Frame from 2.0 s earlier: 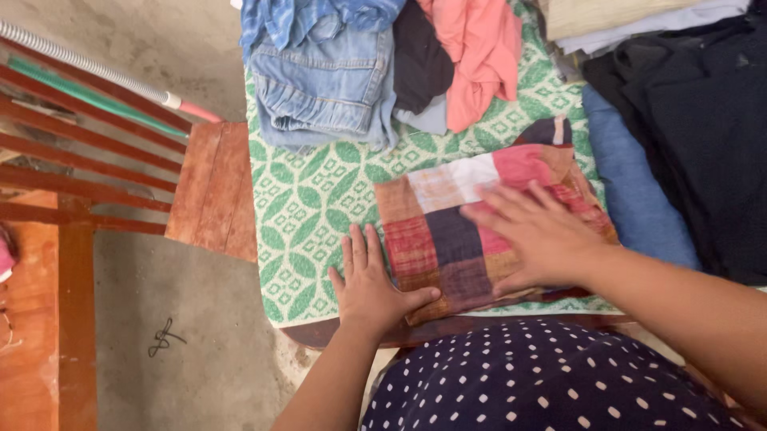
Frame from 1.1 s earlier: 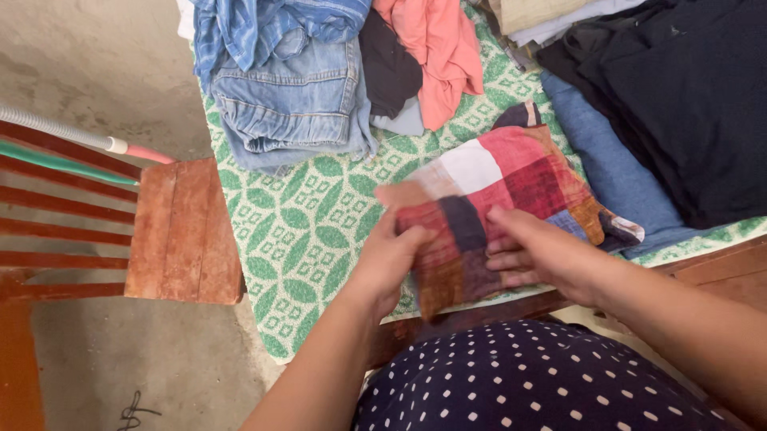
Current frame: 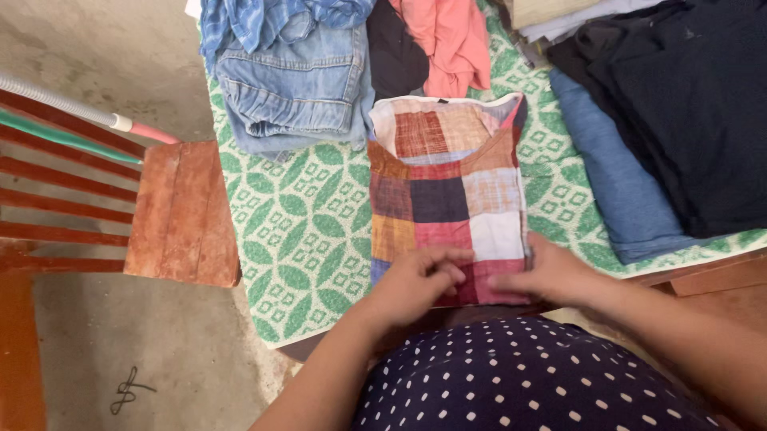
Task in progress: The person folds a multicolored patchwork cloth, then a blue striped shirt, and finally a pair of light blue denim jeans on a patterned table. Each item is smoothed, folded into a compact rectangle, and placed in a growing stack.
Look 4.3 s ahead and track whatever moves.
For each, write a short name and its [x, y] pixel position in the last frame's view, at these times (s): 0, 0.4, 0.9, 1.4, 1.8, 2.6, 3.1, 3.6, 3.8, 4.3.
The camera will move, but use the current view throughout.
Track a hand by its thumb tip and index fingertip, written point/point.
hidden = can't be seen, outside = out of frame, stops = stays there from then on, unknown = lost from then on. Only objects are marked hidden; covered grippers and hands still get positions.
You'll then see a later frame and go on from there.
multicolored patchwork top: [446, 210] [439, 202] [453, 192] [446, 191] [454, 179] [445, 184] [439, 177] [437, 194] [448, 188] [673, 33]
left hand: [452, 277]/[471, 259] [451, 202]/[449, 169] [385, 166]/[359, 145] [379, 130]/[364, 120] [448, 216]/[426, 162] [453, 272]/[479, 229] [430, 171]/[427, 130] [402, 214]/[402, 218] [404, 203]/[419, 209] [620, 29]/[624, 28]
right hand: [496, 284]/[508, 251] [520, 298]/[526, 295] [505, 137]/[523, 145] [526, 119]/[536, 107] [473, 243]/[457, 154] [481, 278]/[517, 190] [479, 252]/[509, 193] [479, 231]/[464, 232] [510, 194]/[485, 208] outside

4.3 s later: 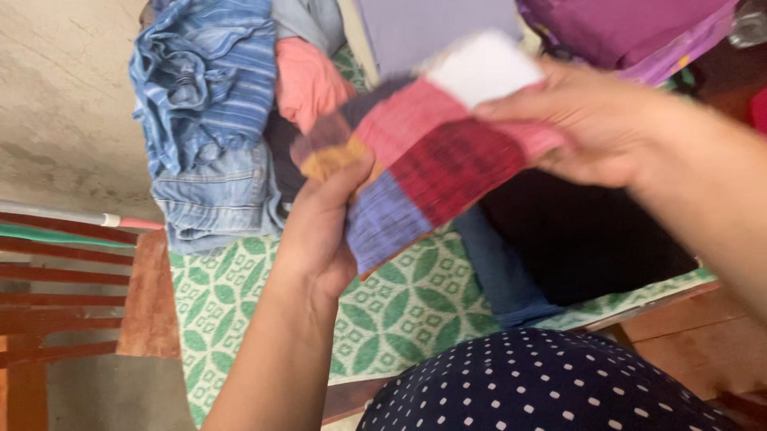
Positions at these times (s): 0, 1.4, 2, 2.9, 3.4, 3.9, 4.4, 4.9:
multicolored patchwork top: [425, 150] [658, 70] [593, 117] [560, 142] [462, 156] stops
blue striped shirt: [201, 81] [201, 81] [201, 81] [201, 81] [201, 81] [177, 75] [232, 130] [301, 205]
left hand: [364, 162]/[383, 152] [602, 246]/[621, 179] [617, 276]/[639, 210] [563, 279]/[568, 244] [268, 186]/[257, 166] [195, 151]/[166, 122] [330, 254]/[319, 250] [346, 327]/[327, 347]
right hand: [494, 111]/[471, 89] [545, 124]/[514, 110] [480, 138]/[474, 103] [493, 161]/[500, 98] [507, 230]/[513, 164] [495, 295]/[496, 240] [405, 264]/[383, 231] [380, 280]/[342, 268]

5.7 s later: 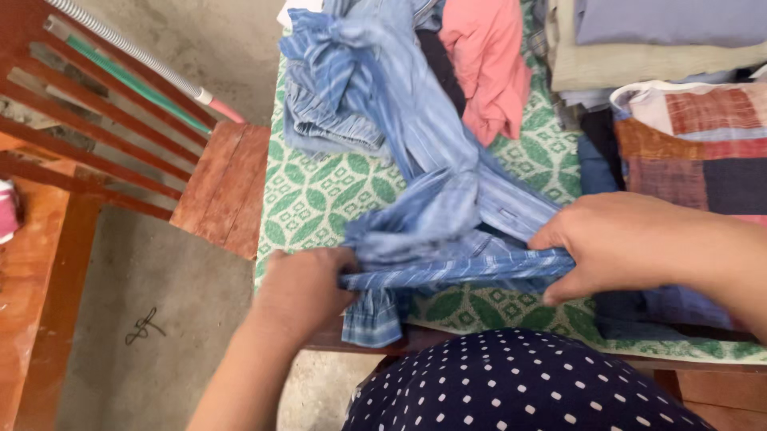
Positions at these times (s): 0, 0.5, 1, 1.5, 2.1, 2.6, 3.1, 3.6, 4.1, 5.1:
blue striped shirt: [431, 192] [436, 211] [411, 208] [411, 219] [420, 197] [427, 203] [424, 201] [409, 228] [392, 238] [354, 64]
left hand: [351, 294]/[353, 278] [144, 219]/[162, 206] [247, 205]/[226, 152] [334, 195]/[340, 181] [178, 229]/[198, 234] [277, 241]/[263, 264] [208, 233]/[228, 226] [238, 266]/[230, 267] [307, 291]/[297, 269] [89, 36]/[84, 5]
right hand: [550, 298]/[537, 259] [625, 271]/[608, 242] [558, 173]/[545, 156] [528, 256]/[515, 226] [715, 65]/[655, 65] [572, 188]/[557, 196] [585, 233]/[594, 224] [606, 223]/[622, 205] [511, 262]/[495, 212] [634, 35]/[611, 23]

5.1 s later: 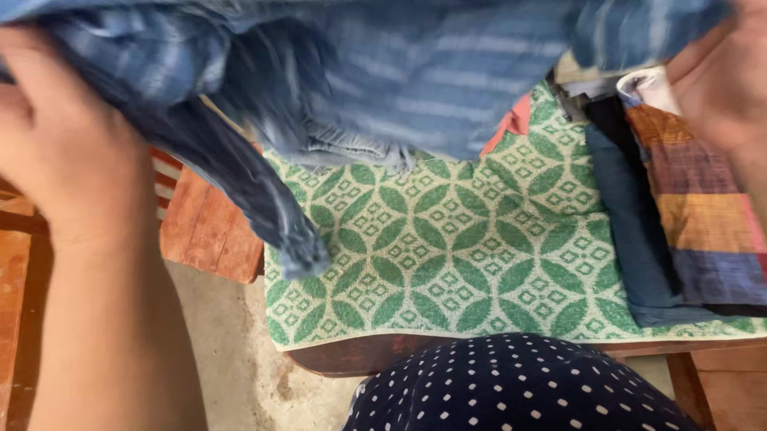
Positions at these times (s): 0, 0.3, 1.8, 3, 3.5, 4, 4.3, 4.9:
blue striped shirt: [372, 72] [419, 121] [439, 203] [393, 204] [402, 202] [420, 196] [435, 199] [452, 226]
left hand: [75, 70]/[65, 34] [232, 229]/[199, 198] [362, 290]/[338, 248] [107, 133]/[108, 126] [184, 167]/[185, 155] [234, 231]/[234, 224] [216, 220]/[212, 217] [244, 292]/[253, 280]
right hand: [671, 14]/[643, 3] [650, 141]/[632, 137] [529, 289]/[516, 224] [459, 65]/[444, 25] [358, 112]/[334, 88] [443, 142]/[419, 127] [564, 54]/[542, 33] [655, 188]/[634, 164]

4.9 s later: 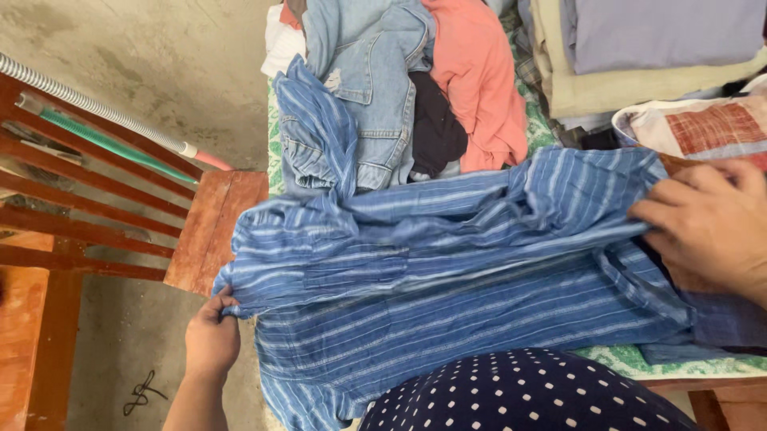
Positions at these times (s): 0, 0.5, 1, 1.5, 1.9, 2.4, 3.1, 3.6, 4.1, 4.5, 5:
blue striped shirt: [443, 263] [435, 275] [433, 272] [411, 241] [423, 237] [445, 247] [453, 253] [443, 251] [440, 254] [425, 261] [410, 264]
left hand: [230, 316]/[240, 304] [222, 317]/[239, 305] [289, 206]/[307, 168] [246, 170]/[235, 168] [300, 177]/[294, 163] [397, 290]/[367, 240] [336, 356]/[294, 336] [254, 376]/[249, 366] [249, 288]/[260, 296] [203, 276]/[210, 270] [165, 278]/[157, 267]
right hand: [648, 240]/[627, 214] [586, 226]/[627, 189] [543, 201]/[513, 164] [609, 104]/[619, 95] [515, 279]/[499, 255] [612, 295]/[621, 281] [554, 332]/[561, 245] [548, 348]/[520, 310] [548, 280]/[540, 225] [487, 293]/[471, 231] [479, 320]/[481, 232]

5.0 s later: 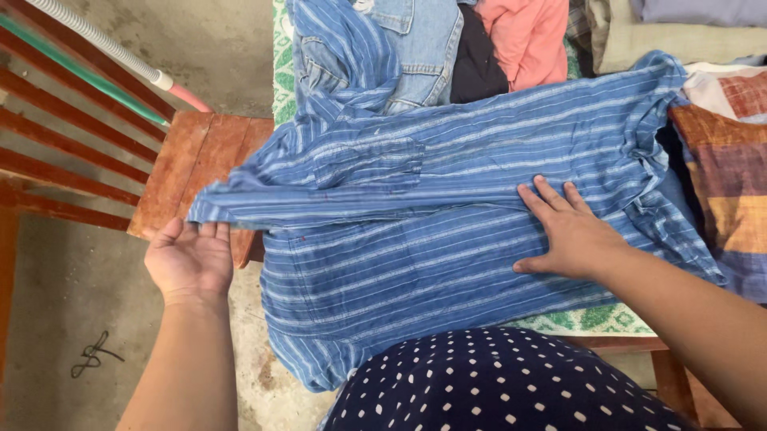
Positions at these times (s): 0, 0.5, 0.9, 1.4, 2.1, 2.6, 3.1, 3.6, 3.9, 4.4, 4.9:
blue striped shirt: [455, 215] [462, 207] [459, 205] [457, 208] [458, 208] [463, 211] [492, 207] [498, 202] [478, 201] [482, 208] [478, 209]
left hand: [184, 219]/[167, 210] [264, 255]/[274, 247] [255, 210]/[247, 194] [267, 225]/[267, 212] [260, 323]/[303, 326] [257, 375]/[270, 356] [249, 336]/[270, 303] [369, 305]/[350, 267] [311, 343]/[310, 334] [293, 389]/[268, 369] [224, 368]/[230, 359]
right hand: [518, 274]/[523, 188] [517, 269]/[523, 184] [516, 268]/[521, 183] [515, 275]/[522, 189] [517, 265]/[522, 184] [595, 304]/[564, 253] [605, 287]/[573, 252] [496, 306]/[462, 261] [510, 305]/[478, 267] [528, 308]/[499, 276] [609, 296]/[585, 275]

